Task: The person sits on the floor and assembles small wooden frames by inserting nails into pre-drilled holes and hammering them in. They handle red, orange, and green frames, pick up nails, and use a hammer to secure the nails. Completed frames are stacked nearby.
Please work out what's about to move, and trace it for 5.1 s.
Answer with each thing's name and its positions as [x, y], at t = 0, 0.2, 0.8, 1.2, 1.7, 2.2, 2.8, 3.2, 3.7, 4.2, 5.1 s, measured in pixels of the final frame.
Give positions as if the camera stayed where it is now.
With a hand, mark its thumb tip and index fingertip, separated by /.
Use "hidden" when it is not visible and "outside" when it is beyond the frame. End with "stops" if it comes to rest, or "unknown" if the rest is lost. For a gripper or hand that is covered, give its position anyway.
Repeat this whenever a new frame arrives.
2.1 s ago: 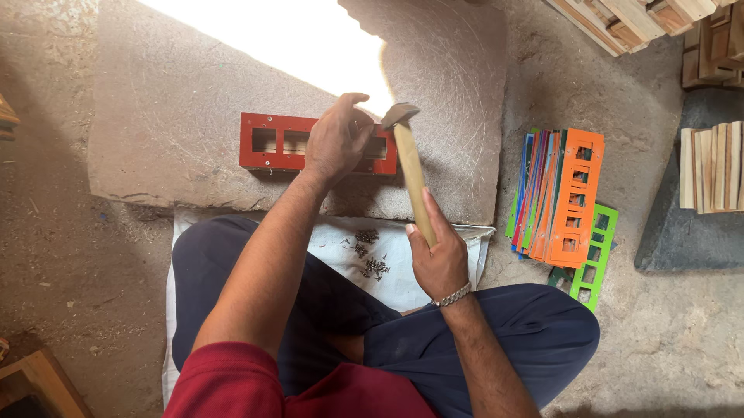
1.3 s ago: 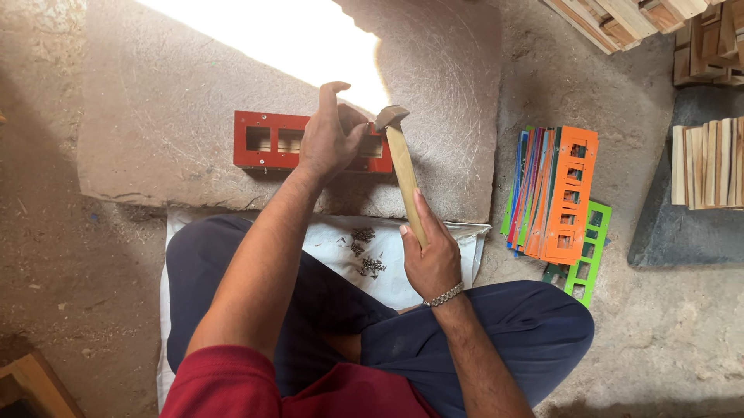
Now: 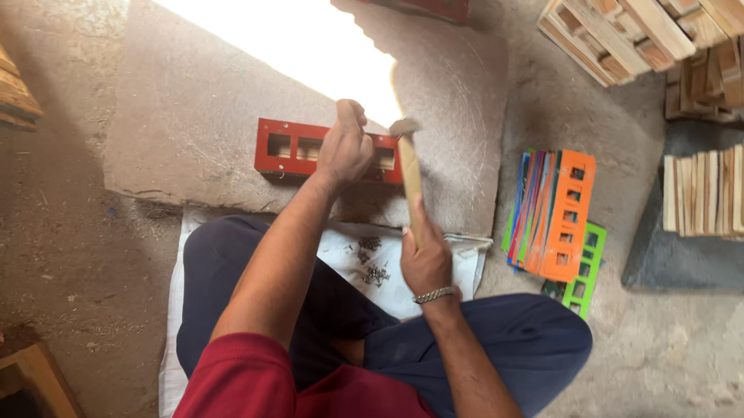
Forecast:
hammer with wooden handle: [412, 181] [438, 198] [436, 225] [436, 224] [441, 226] [431, 222] [343, 167] [337, 158] [335, 158] [343, 157] [321, 141]
left hand: [359, 132]/[357, 110] [357, 134]/[356, 110] [375, 277]/[380, 258] [384, 259]/[381, 255] [278, 116]/[278, 110] [298, 123]/[299, 125] [299, 123]/[298, 106] [298, 127]/[276, 97] [299, 126]/[274, 97] [297, 123]/[272, 93] [282, 125]/[269, 104]
right hand: [409, 228]/[425, 196] [424, 245]/[450, 213] [426, 241]/[432, 219] [428, 242]/[432, 221] [443, 242]/[438, 225] [418, 262]/[444, 225] [358, 225]/[368, 182] [352, 212]/[357, 169] [356, 211]/[362, 169] [352, 210]/[360, 166] [348, 195]/[350, 152]

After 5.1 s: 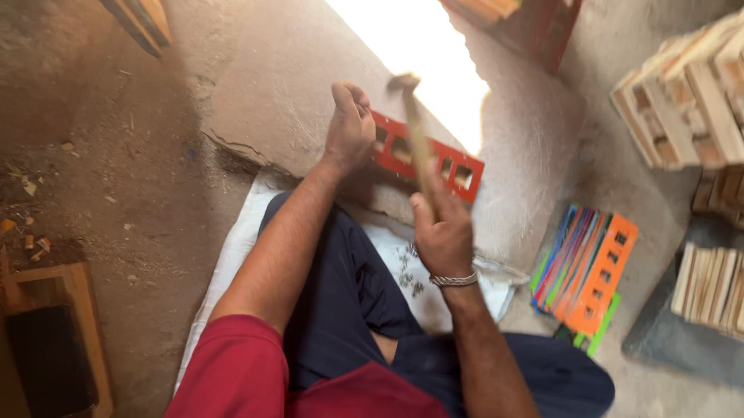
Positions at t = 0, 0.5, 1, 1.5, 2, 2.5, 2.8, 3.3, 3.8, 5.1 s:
hammer with wooden handle: [418, 145] [436, 174] [457, 243] [641, 206] [634, 205] [535, 222] [468, 245] [457, 245] stops
wooden frame with red faceplate: [415, 156] [414, 154] [431, 151] [493, 155] [490, 154] [459, 150] [378, 145] [396, 144] [470, 237] [586, 36]
left hand: [363, 118]/[360, 95] [363, 106]/[358, 93] [400, 137]/[393, 103] [455, 158]/[460, 97] [467, 155]/[463, 100] [438, 132]/[421, 81] [296, 103]/[308, 89] [309, 132]/[328, 122] [390, 177]/[392, 157] [417, 174]/[399, 178]
right hand: [420, 201]/[437, 163] [427, 223]/[454, 188] [440, 265]/[468, 240] [571, 291]/[635, 257] [578, 286]/[636, 240] [504, 274]/[540, 235] [460, 256]/[477, 237] [442, 260]/[461, 246] [504, 271]/[487, 249] [542, 98]/[542, 87]

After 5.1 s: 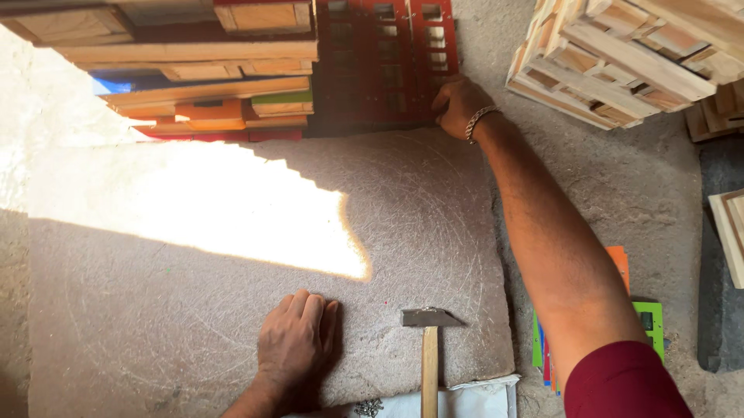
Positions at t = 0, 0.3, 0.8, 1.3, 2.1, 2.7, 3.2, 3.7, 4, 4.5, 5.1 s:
hammer with wooden handle: [430, 374] [430, 374] [430, 374] [430, 374] [430, 374] [430, 374] [412, 351] [429, 367] [427, 334] [403, 302] [429, 383]
plain wooden box frame: hidden hidden hidden hidden [335, 394] [313, 414] [281, 302] [284, 302] [288, 303] [289, 300] [351, 294]
left hand: [335, 305]/[320, 317] [329, 300]/[319, 311] [310, 290]/[299, 299] [326, 291]/[314, 300] [331, 388]/[330, 353] [306, 384]/[310, 350] [292, 291]/[282, 281] [293, 292]/[289, 287] [296, 284]/[291, 290] [297, 293]/[294, 286] [368, 289]/[367, 266]
right hand: [443, 120]/[436, 109] [422, 119]/[421, 84] unknown

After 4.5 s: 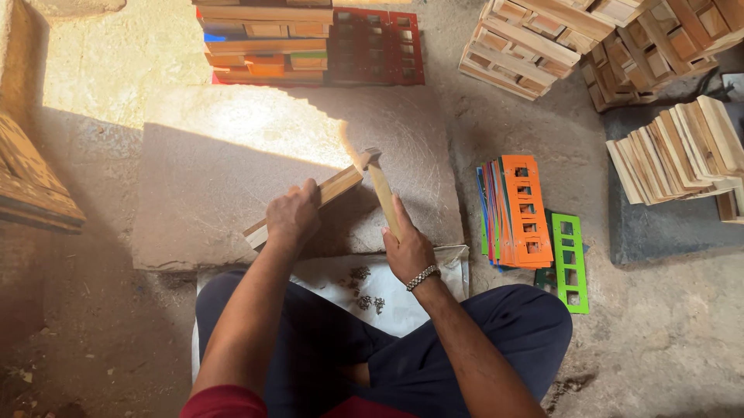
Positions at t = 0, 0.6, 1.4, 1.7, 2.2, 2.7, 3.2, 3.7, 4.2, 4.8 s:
hammer with wooden handle: [386, 203] [408, 282] [353, 237] [343, 237] [421, 270] [381, 229] [412, 227] [433, 219] [438, 216] [438, 216]
plain wooden box frame: [303, 207] [349, 202] [357, 200] [361, 202] [324, 192] [336, 194] [321, 188] [284, 216] [313, 216] [335, 212]
orange faceplate with cutouts: [527, 210] [527, 210] [527, 210] [527, 210] [527, 210] [527, 210] [527, 210] [527, 210] [524, 202] [493, 177]
left hand: [310, 201]/[308, 197] [361, 199]/[361, 181] [318, 227]/[310, 205] [321, 226]/[311, 202] [317, 198]/[305, 172] [350, 186]/[337, 168] [328, 175]/[315, 157] [242, 218]/[241, 226] [266, 222]/[253, 219] [281, 214]/[274, 205]
right hand: [383, 235]/[399, 198] [399, 278]/[413, 256] [355, 282]/[372, 247] [354, 271]/[362, 232] [409, 287]/[433, 249] [395, 276]/[405, 228] [411, 266]/[430, 222] [410, 225]/[430, 200] [505, 228]/[524, 220] [493, 219]/[502, 201]

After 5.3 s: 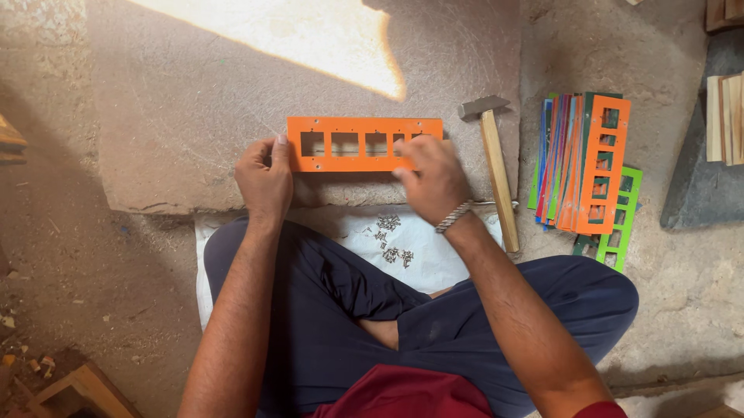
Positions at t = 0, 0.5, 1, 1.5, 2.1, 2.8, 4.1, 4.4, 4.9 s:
hammer with wooden handle: [496, 172] [496, 172] [496, 172] [496, 172] [496, 172] [497, 157] [476, 173] stops
plain wooden box frame: [365, 146] [361, 147] [364, 147] [358, 128] stops
orange faceplate with cutouts: [365, 144] [361, 145] [365, 144] [359, 126] stops
left hand: [279, 139]/[284, 144] [286, 143]/[284, 138] [299, 188]/[284, 101] [290, 159]/[283, 104] [309, 166]/[289, 143] [324, 184]/[312, 177] [373, 119]/[378, 112] [384, 99]/[388, 91] [391, 109]/[393, 110]
right hand: [402, 172]/[401, 143] [399, 183]/[442, 123] [428, 180]/[412, 104] [425, 152]/[407, 76] [407, 163]/[450, 91] [459, 209]/[489, 159] [452, 220]/[472, 187] [450, 228]/[468, 196] [453, 211]/[447, 191]

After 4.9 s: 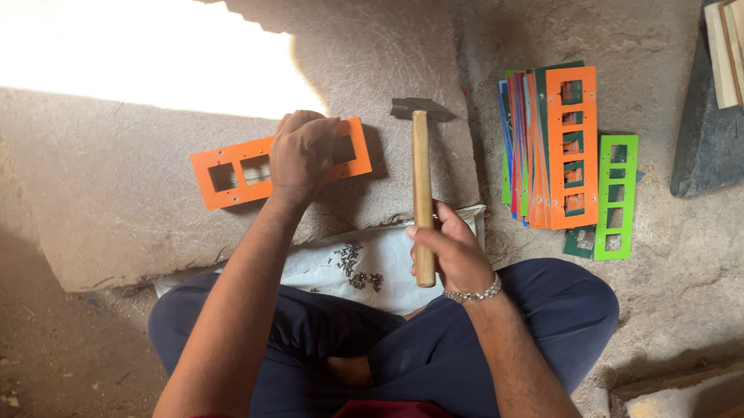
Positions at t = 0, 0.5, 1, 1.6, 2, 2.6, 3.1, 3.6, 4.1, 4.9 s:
hammer with wooden handle: [422, 186] [412, 190] [366, 202] [347, 213] [353, 210] [358, 202] hidden [291, 275] [324, 211] [424, 245]
left hand: [333, 127]/[336, 127] [337, 123]/[338, 127] [339, 123]/[308, 88] [338, 123]/[305, 93] [337, 122]/[306, 91] [338, 123]/[306, 91] [322, 121]/[303, 89] [324, 121]/[312, 98] [321, 119]/[310, 99] [252, 190]/[216, 111]
right hand: [410, 229]/[409, 202] [414, 228]/[432, 189] [402, 230]/[411, 185] [405, 224]/[418, 184] [403, 228]/[415, 185] [407, 232]/[414, 192] [487, 234]/[504, 214] [429, 223]/[462, 199] [402, 221]/[409, 183] [438, 206]/[448, 174]

